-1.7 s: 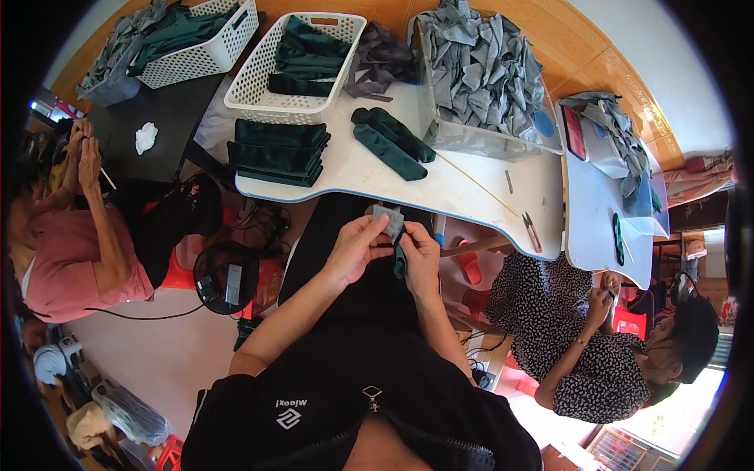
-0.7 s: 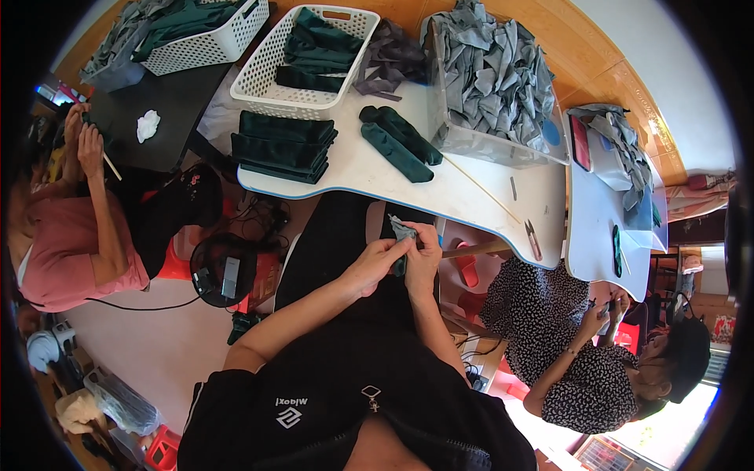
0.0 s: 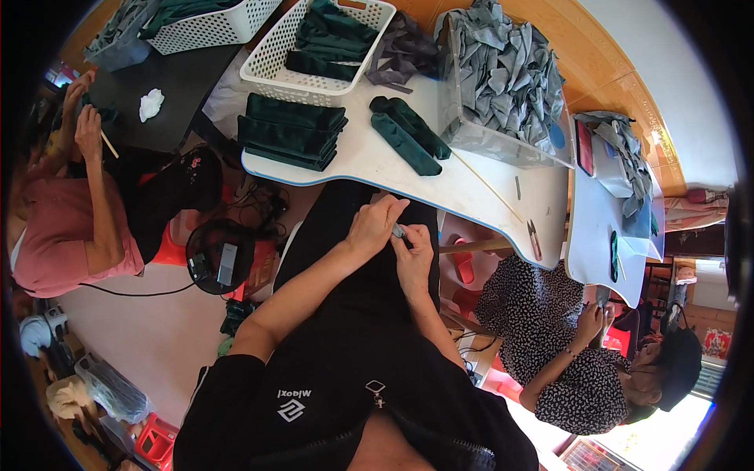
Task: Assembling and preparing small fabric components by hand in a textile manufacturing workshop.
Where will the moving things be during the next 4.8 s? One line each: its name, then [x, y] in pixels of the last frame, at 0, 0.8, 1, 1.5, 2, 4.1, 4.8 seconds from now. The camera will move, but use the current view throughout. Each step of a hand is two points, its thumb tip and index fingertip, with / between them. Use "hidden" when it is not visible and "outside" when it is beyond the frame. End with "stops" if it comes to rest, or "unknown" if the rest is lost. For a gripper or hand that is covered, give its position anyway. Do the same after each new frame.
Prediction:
green velvet fabric sleeve with gray backing: [398, 231] [403, 244] [423, 293] [488, 248] [510, 144] [389, 146] [389, 146]
green velvet fabric sleeve with gray backing: hidden hidden hidden hidden hidden [429, 193] [439, 213]
left hand: [397, 210]/[393, 219] [400, 263]/[407, 249] [407, 303]/[412, 295] [473, 234]/[473, 228] [514, 179]/[521, 149] [424, 213]/[419, 223] [434, 208]/[438, 209]
right hand: [390, 247]/[395, 238] [446, 259]/[401, 262] [468, 303]/[406, 303] [479, 278]/[471, 274] [620, 123]/[618, 115] [434, 224]/[433, 214] [434, 225]/[432, 214]

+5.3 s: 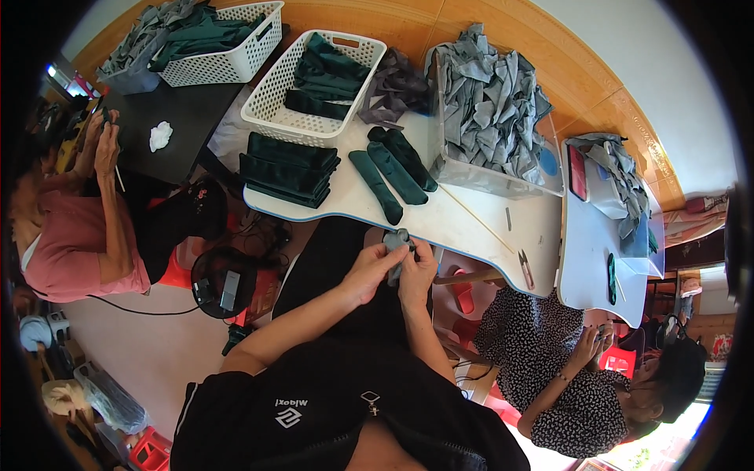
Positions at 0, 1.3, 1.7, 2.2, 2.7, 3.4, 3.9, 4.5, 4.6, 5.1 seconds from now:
green velvet fabric sleeve with gray backing: [396, 248] [370, 293] [391, 275] [402, 259] [416, 254] [403, 259] [407, 264] [404, 262] [401, 262] [365, 294]
left hand: [400, 261]/[403, 268] [354, 285]/[358, 278] [359, 272]/[362, 263] [402, 266]/[405, 265] [404, 266]/[405, 263] [408, 258]/[408, 263] [416, 276]/[418, 284] [408, 269]/[392, 280] [405, 273]/[383, 283] [380, 290]/[360, 296]
right hand: [398, 263]/[401, 250] [431, 321]/[388, 300] [412, 303]/[403, 302] [451, 269]/[426, 270] [406, 271]/[416, 270] [411, 273]/[414, 267] [408, 272]/[410, 260] [401, 278]/[402, 272] [399, 279]/[397, 273] [376, 306]/[362, 316]

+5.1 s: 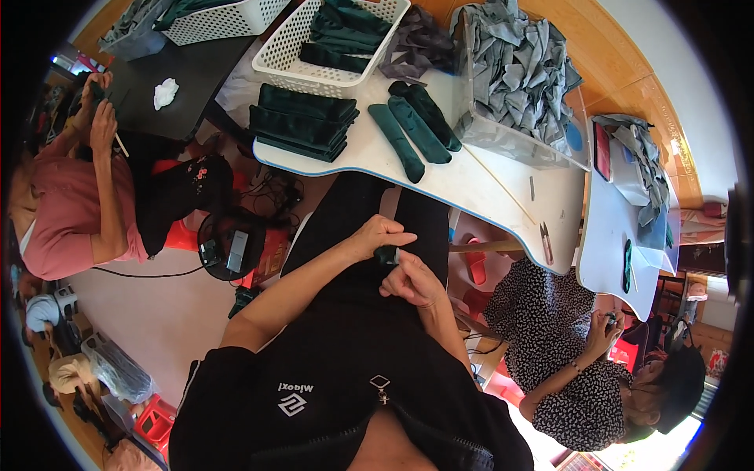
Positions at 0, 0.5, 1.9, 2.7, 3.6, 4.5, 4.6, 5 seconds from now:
green velvet fabric sleeve with gray backing: [386, 254] [406, 252] [428, 122] stops
green velvet fabric sleeve with gray backing: hidden hidden [601, 89] [464, 189] [454, 212] [454, 209] [452, 207] [449, 199]
left hand: [406, 250]/[382, 255] [395, 267]/[400, 255] [472, 221]/[476, 219] [459, 209]/[451, 207] [445, 205]/[442, 207] [461, 220]/[456, 227] [458, 219]/[453, 223] [442, 207]/[440, 218]
right hand: [401, 268]/[384, 278] [454, 279]/[407, 271] [604, 108]/[619, 84] [461, 226]/[462, 226] [448, 224]/[446, 218] [455, 218]/[458, 208] [452, 213]/[455, 203] [446, 217]/[449, 199]

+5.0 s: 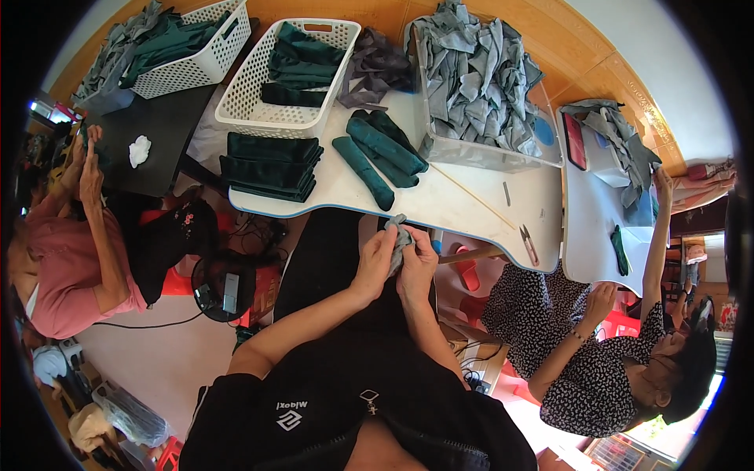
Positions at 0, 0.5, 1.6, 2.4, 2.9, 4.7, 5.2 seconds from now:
green velvet fabric sleeve with gray backing: [399, 239] [398, 237] [403, 276] [403, 261] [401, 255] [406, 258] [396, 260]
left hand: [393, 248]/[393, 258] [398, 260]/[402, 263] [404, 295]/[411, 279] [402, 285]/[409, 273] [400, 271]/[404, 267] [430, 277]/[430, 286] [405, 262]/[397, 275]
right hand: [399, 256]/[400, 239] [400, 259]/[400, 247] [458, 307]/[409, 304] [443, 266]/[435, 242] [413, 278]/[416, 268] [428, 283]/[429, 273] [405, 287]/[404, 285]

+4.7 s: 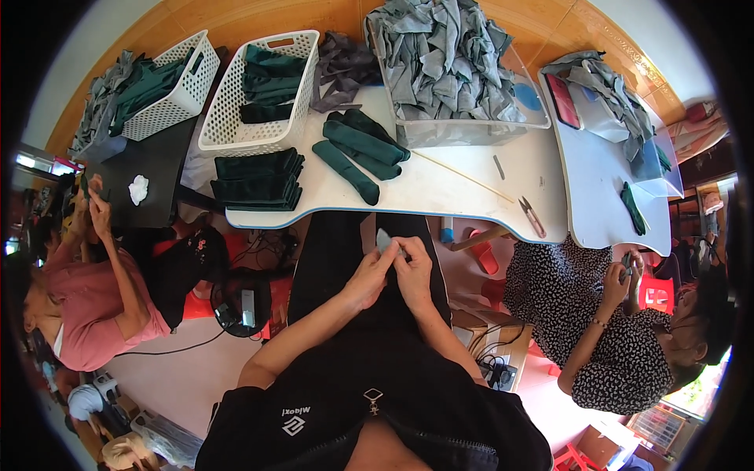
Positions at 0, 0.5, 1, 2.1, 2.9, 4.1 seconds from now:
green velvet fabric sleeve with gray backing: [385, 244] [366, 250] [326, 287] [344, 274] [340, 154] [340, 154]
left hand: [389, 257]/[396, 267] [362, 245]/[358, 260] [326, 264]/[327, 267] [332, 286]/[336, 281] [301, 237]/[292, 202] [277, 238]/[291, 239]
right hand: [391, 265]/[391, 253] [365, 271]/[364, 270] [340, 291]/[332, 312] [349, 297]/[348, 296] [401, 97]/[406, 92] [312, 296]/[316, 275]

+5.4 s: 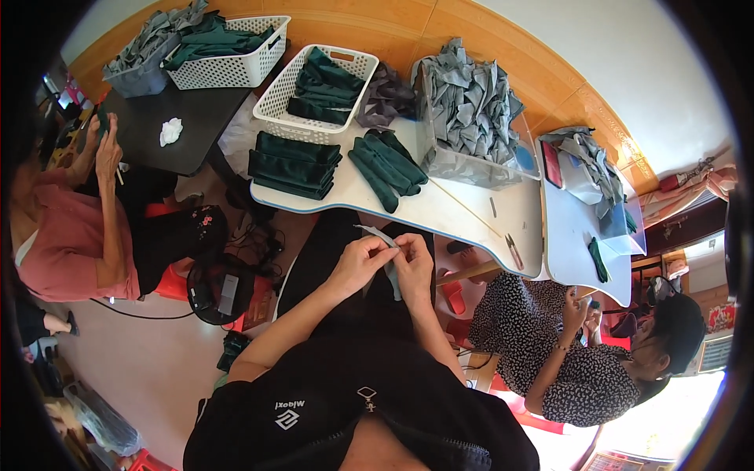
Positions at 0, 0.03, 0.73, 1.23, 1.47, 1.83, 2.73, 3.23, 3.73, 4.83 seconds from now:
green velvet fabric sleeve with gray backing: [388, 250] [388, 245] [394, 215] [391, 206] [385, 210] [364, 236] [387, 199] [397, 197] [392, 204] [389, 213]
left hand: [389, 264]/[384, 269] [390, 260]/[385, 265] [402, 216]/[403, 219] [398, 213]/[402, 226] [390, 214]/[383, 233] [381, 225]/[371, 246] [372, 200]/[373, 199] [390, 212]/[392, 207] [389, 209]/[390, 210] [382, 215]/[383, 218]
right hand: [391, 260]/[393, 261] [392, 257]/[392, 256] [395, 223]/[393, 209] [394, 222]/[394, 215] [385, 224]/[384, 222] [365, 241]/[364, 247] [398, 223]/[401, 203] [423, 189]/[406, 178] [393, 216]/[395, 210] [389, 225]/[390, 218]

